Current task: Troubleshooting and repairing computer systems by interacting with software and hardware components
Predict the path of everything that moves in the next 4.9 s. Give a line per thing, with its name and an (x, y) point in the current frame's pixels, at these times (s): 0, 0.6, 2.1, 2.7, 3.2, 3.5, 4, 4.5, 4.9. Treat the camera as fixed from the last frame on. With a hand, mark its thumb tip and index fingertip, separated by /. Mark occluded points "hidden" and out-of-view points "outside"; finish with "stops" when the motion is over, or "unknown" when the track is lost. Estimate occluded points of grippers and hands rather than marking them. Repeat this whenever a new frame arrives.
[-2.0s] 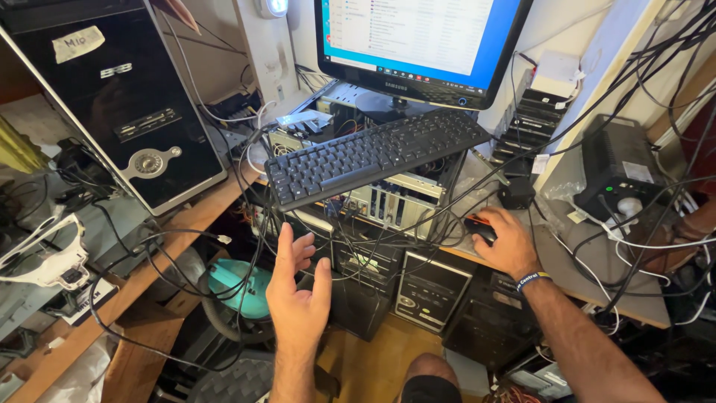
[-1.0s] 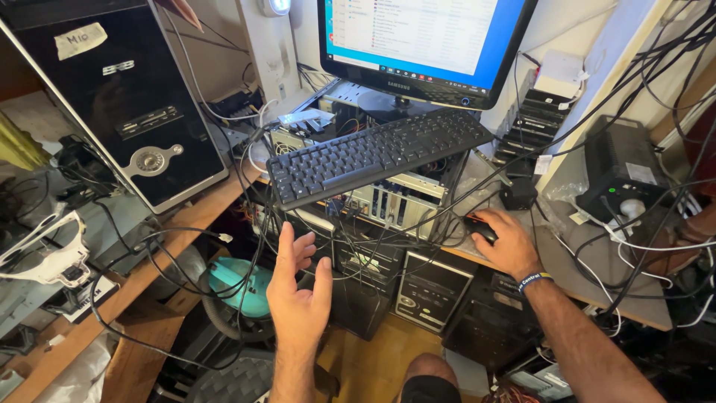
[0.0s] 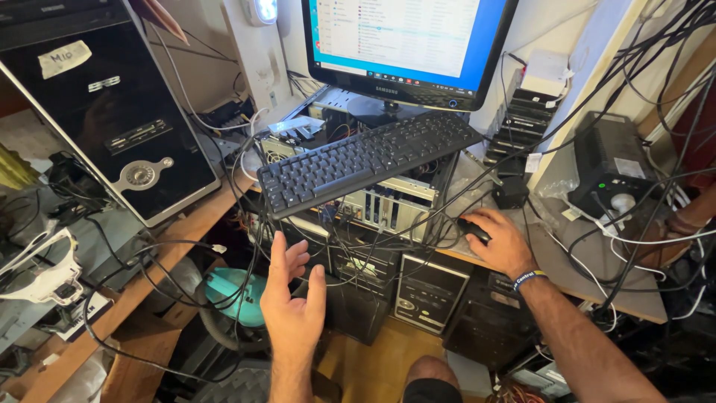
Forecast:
left hand: (318, 269)/(277, 235) (319, 270)/(279, 235) (332, 274)/(255, 243) (342, 275)/(282, 234) (347, 281)/(305, 237) (357, 285)/(336, 246) (363, 285)/(347, 252) (355, 282)/(333, 245) (354, 279)/(323, 238)

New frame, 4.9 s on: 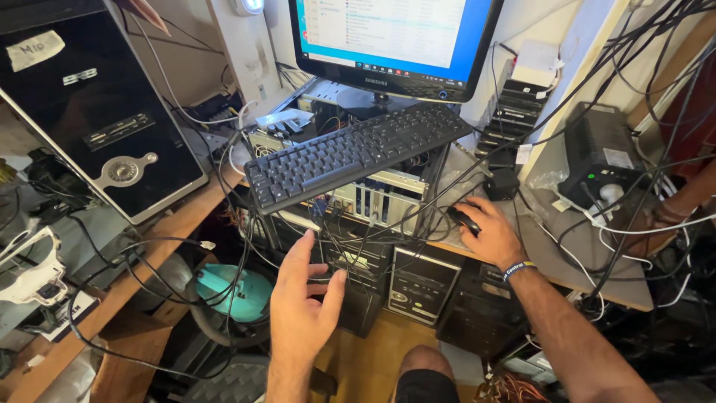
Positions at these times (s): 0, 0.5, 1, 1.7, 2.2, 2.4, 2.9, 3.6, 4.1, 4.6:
left hand: (341, 275)/(309, 233) (350, 281)/(318, 234) (349, 280)/(303, 231) (354, 292)/(332, 252) (356, 288)/(343, 255) (361, 289)/(342, 243) (359, 293)/(338, 247) stops

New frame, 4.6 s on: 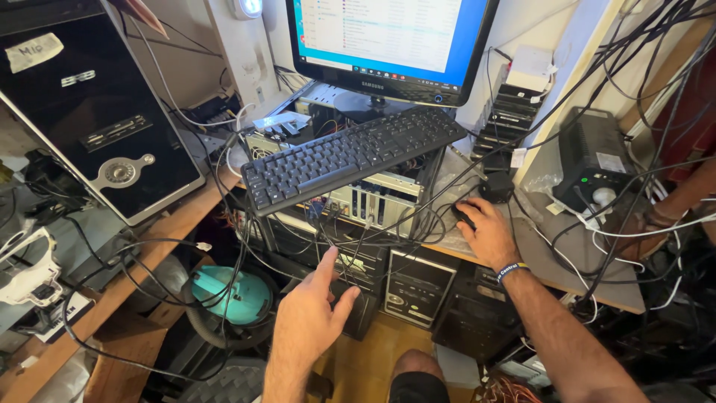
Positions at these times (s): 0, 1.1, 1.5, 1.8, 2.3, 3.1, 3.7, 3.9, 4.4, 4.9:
left hand: (354, 292)/(332, 248) (355, 293)/(334, 248) (345, 288)/(326, 246) (335, 286)/(317, 251) (344, 299)/(327, 257) (310, 280)/(285, 239) (301, 268)/(280, 233) (317, 256)/(294, 220) (307, 240)/(272, 207) (297, 223)/(260, 198)

